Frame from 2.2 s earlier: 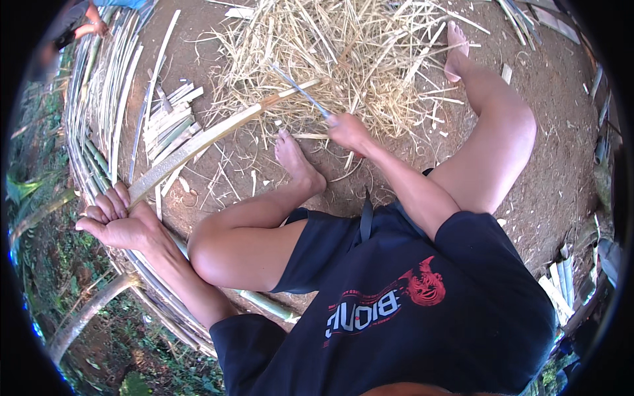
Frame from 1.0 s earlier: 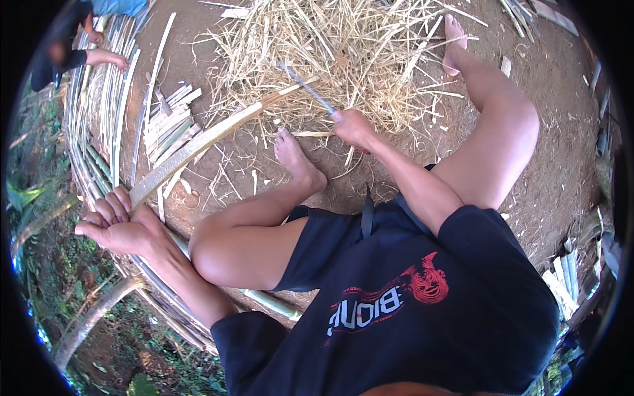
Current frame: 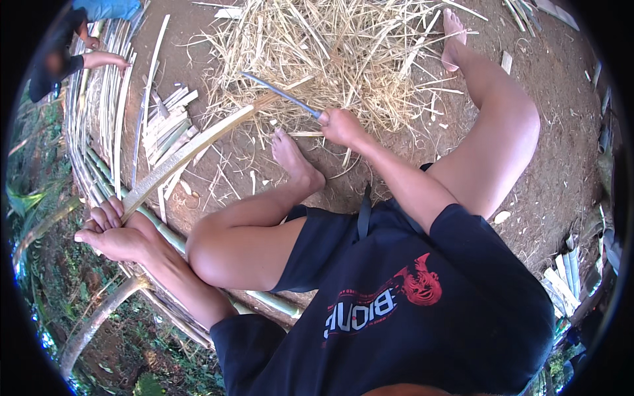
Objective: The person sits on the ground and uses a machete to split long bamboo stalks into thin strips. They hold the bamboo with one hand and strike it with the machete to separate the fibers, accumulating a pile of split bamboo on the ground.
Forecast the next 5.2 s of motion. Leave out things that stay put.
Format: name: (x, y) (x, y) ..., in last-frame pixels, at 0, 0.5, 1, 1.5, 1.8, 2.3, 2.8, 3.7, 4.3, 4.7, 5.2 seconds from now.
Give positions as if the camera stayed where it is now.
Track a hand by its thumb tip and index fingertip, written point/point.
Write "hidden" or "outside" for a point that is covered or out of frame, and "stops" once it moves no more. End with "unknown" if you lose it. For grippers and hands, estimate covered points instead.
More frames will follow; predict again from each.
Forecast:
machete with reddish handle: (294, 101) (284, 110) (298, 102) (320, 98) (331, 99) (329, 97) (313, 107) (262, 125) (290, 106) (312, 100) (323, 108)
left hand: (73, 241)/(99, 231) (74, 240)/(101, 233) (71, 238)/(98, 231) (75, 234)/(99, 226) (76, 230)/(99, 222) (80, 235)/(101, 227) (75, 253)/(105, 248) (74, 242)/(104, 239) stops
right hand: (324, 126)/(325, 127) (314, 137)/(313, 136) (324, 130)/(325, 128) (337, 129)/(338, 129) (348, 130)/(348, 132) (343, 132)/(346, 131) (329, 137)/(332, 138) (310, 142)/(311, 142) (317, 135)/(314, 134) (331, 130)/(328, 127) (344, 139)/(343, 136)

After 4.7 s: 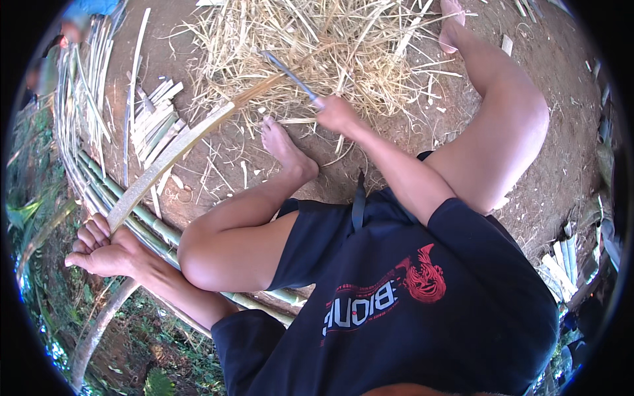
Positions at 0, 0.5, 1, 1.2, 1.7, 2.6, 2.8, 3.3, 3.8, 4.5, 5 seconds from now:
machete with reddish handle: (301, 85) (313, 92) (282, 103) (261, 109) (295, 93) (312, 94) (250, 125) (329, 88) (237, 132) (226, 136) (260, 105)
bamboo strip with dark outer skin: (197, 132) (194, 134) (197, 136) (195, 138) (195, 139) (195, 139) (197, 145) (200, 137) (183, 154) (191, 152) (190, 147)
left hand: (64, 265)/(91, 257) (66, 259)/(93, 254) (69, 278)/(98, 268) (67, 278)/(97, 267) (66, 280)/(96, 269) (73, 283)/(101, 272) (82, 294)/(108, 282) (74, 279)/(103, 273) (64, 273)/(99, 273) (67, 295)/(102, 286) (66, 280)/(99, 277)
right hand: (322, 116)/(320, 112) (336, 124)/(336, 121) (313, 130)/(315, 131) (304, 134)/(307, 134) (318, 122)/(317, 122) (322, 128)/(325, 128) (305, 139)/(309, 136) (341, 121)/(343, 123) (282, 150)/(285, 148) (291, 151)/(291, 147) (297, 133)/(300, 128)

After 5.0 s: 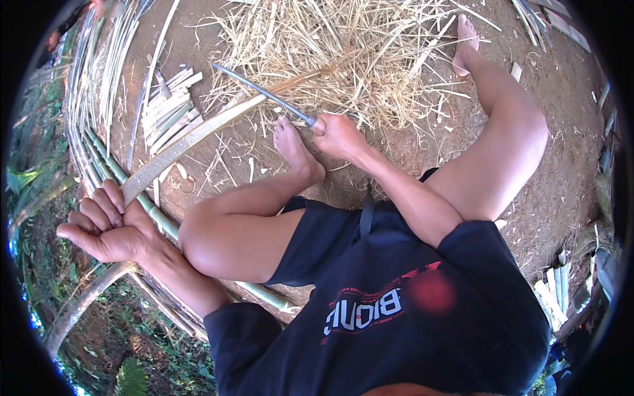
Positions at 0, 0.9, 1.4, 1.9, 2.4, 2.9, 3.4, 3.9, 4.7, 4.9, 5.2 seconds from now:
machete with reddish handle: (280, 102) (291, 100) (315, 92) (272, 103) (248, 125) (302, 96) (298, 95) (263, 102) (255, 112) (290, 95) (314, 90)
bamboo strip with dark outer skin: (213, 125) (219, 121) (219, 115) (213, 121) (217, 123) (225, 115) (222, 117) (204, 117) (206, 115) (210, 115) (212, 112)
left hand: (59, 231)/(95, 237) (56, 226)/(94, 238) (52, 213)/(89, 226) (52, 227)/(92, 232) (51, 226)/(94, 236) (52, 222)/(93, 235) (54, 224)/(92, 235) (68, 238)/(79, 215) (70, 233)/(78, 221) stops
right hand: (312, 133)/(315, 130) (329, 132)/(328, 130) (329, 129)/(329, 130) (305, 144)/(303, 135) (303, 144)/(306, 145) (323, 130)/(325, 132) (330, 125)/(329, 125) (303, 141)/(305, 141) (310, 138)/(312, 139) (317, 129)/(321, 132) (331, 123)/(332, 127)

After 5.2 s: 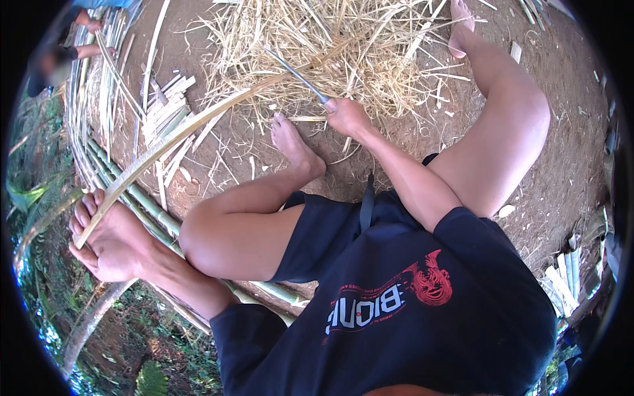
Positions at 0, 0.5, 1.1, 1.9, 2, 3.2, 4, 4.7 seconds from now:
machete with reddish handle: (307, 84) (288, 88) (325, 84) (313, 90) (336, 88) (244, 164) (325, 94) (282, 222)
bamboo strip with dark outer skin: (200, 119) (208, 110) (203, 115) (205, 109) (203, 110) (183, 135) (187, 129) (151, 137)
left hand: (75, 248)/(82, 237) (71, 240)/(78, 229) (74, 233)/(84, 225) (74, 234)/(82, 222) (76, 224)/(83, 212) (85, 231)/(87, 218) (86, 230)/(89, 218) unknown
right hand: (327, 117)/(328, 120) (322, 124)/(322, 124) (341, 117)/(343, 120) (338, 121)/(338, 121) (352, 117)/(352, 118) (307, 129)/(312, 125) (352, 106)/(355, 106) (294, 147)/(298, 142)

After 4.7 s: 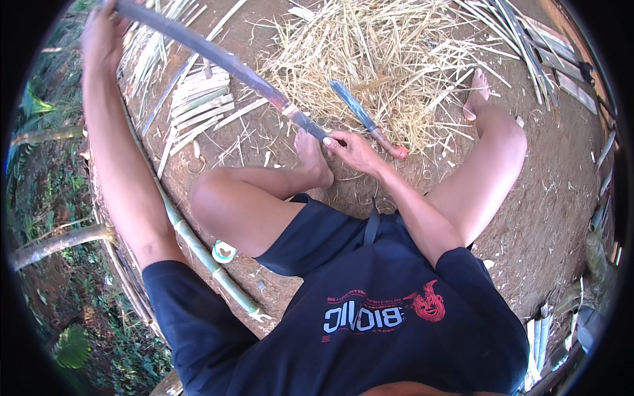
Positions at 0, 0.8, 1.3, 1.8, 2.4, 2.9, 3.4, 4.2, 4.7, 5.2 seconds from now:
machete with reddish handle: (365, 119) (365, 119) (368, 116) (362, 123) (309, 89) (294, 118) (295, 130) (310, 112) (318, 106) (336, 98)
bamboo strip with dark outer skin: (233, 64) (309, 62) (273, 37) (260, 58) (294, 126) (315, 148) (316, 162) (319, 151) (327, 153) (320, 146)
left hand: outside (300, 100)/(316, 90) (172, 3)/outside (118, 46)/(157, 29) (188, 234)/(240, 226) (245, 295)/(283, 263) (251, 299)/(282, 283) (263, 303)/(297, 268) (309, 299)/(314, 274) (279, 296)/(303, 269)
right hand: (325, 140)/(327, 141) (348, 103)/(343, 117) (374, 146)/(382, 137) (373, 151)/(373, 158) (336, 168)/(347, 163) (343, 171)/(350, 166) (345, 170)/(353, 168) (355, 163)/(360, 161) (361, 164)/(367, 165) (375, 142)/(376, 141)

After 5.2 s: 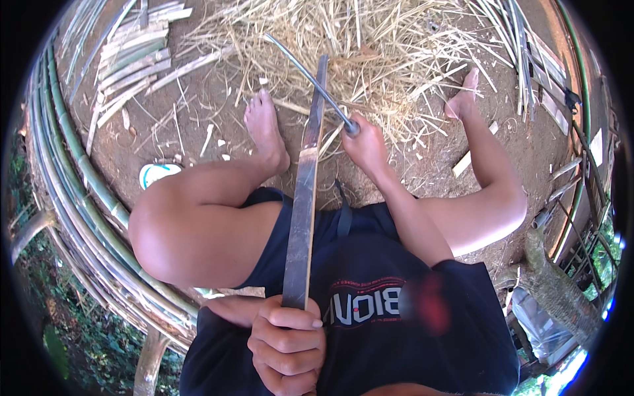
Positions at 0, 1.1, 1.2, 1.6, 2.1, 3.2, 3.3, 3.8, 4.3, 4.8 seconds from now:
machete with reddish handle: (323, 92) (232, 122) (236, 118) (267, 91) (279, 100) (333, 86) (303, 86) (230, 149) (255, 110) (245, 128)
bamboo strip with dark outer skin: (305, 186) (216, 154) (216, 154) (223, 145) (232, 128) (201, 147) (200, 154) (214, 184) (229, 154) (226, 145)
left hand: outside/(314, 366) (113, 361)/(115, 305) (111, 358)/(114, 303) (109, 361)/(116, 305) (112, 361)/(118, 303) (73, 290)/(68, 243) (77, 283)/(63, 241) (120, 300)/(108, 279) (113, 304)/(99, 281) (108, 309)/(97, 285)
right hand: (347, 131)/(348, 130) (299, 155)/(299, 148) (300, 151)/(300, 145) (311, 134)/(311, 131) (329, 121)/(325, 120) (336, 118)/(338, 120) (315, 129)/(318, 123) (294, 170)/(295, 165) (308, 147)/(311, 145) (302, 158)/(303, 153)

